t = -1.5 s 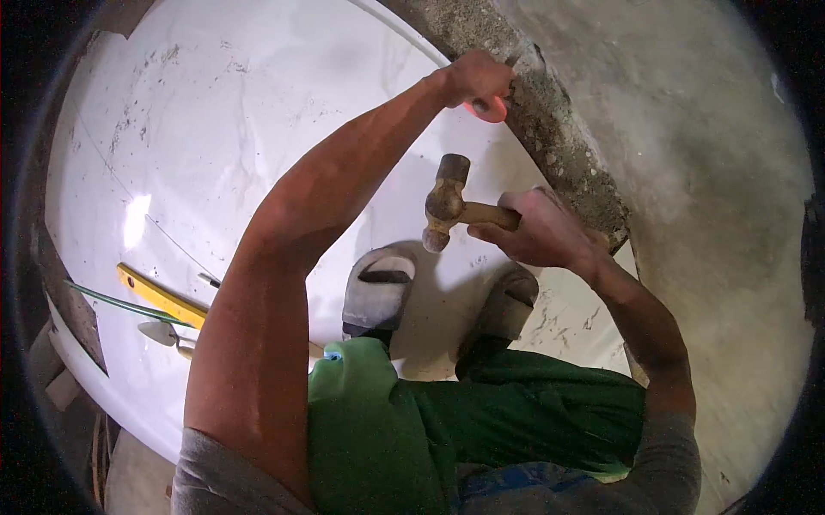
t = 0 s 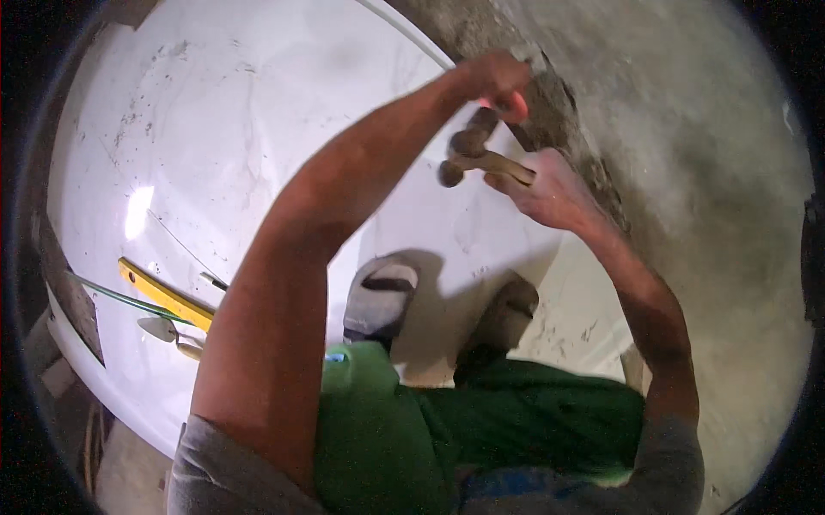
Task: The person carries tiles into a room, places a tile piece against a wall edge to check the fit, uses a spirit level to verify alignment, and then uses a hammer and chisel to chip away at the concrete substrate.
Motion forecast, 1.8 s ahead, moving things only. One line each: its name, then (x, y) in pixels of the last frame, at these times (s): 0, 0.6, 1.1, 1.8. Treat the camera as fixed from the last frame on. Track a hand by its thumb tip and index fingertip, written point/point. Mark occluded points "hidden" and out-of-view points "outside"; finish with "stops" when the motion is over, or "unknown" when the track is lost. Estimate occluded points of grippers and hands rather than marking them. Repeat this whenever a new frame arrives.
ball-peen hammer with wooden handle: (490, 160) (478, 197) (425, 233) (434, 200)
chisel with orange hand guard: (508, 104) (483, 101) (472, 90) (479, 83)
left hand: (520, 100)/(504, 92) (497, 99)/(499, 86) (495, 83)/(482, 78) (488, 83)/(482, 71)
right hand: (494, 190)/(519, 190) (486, 215)/(521, 221) (454, 238)/(479, 226) (456, 203)/(490, 194)

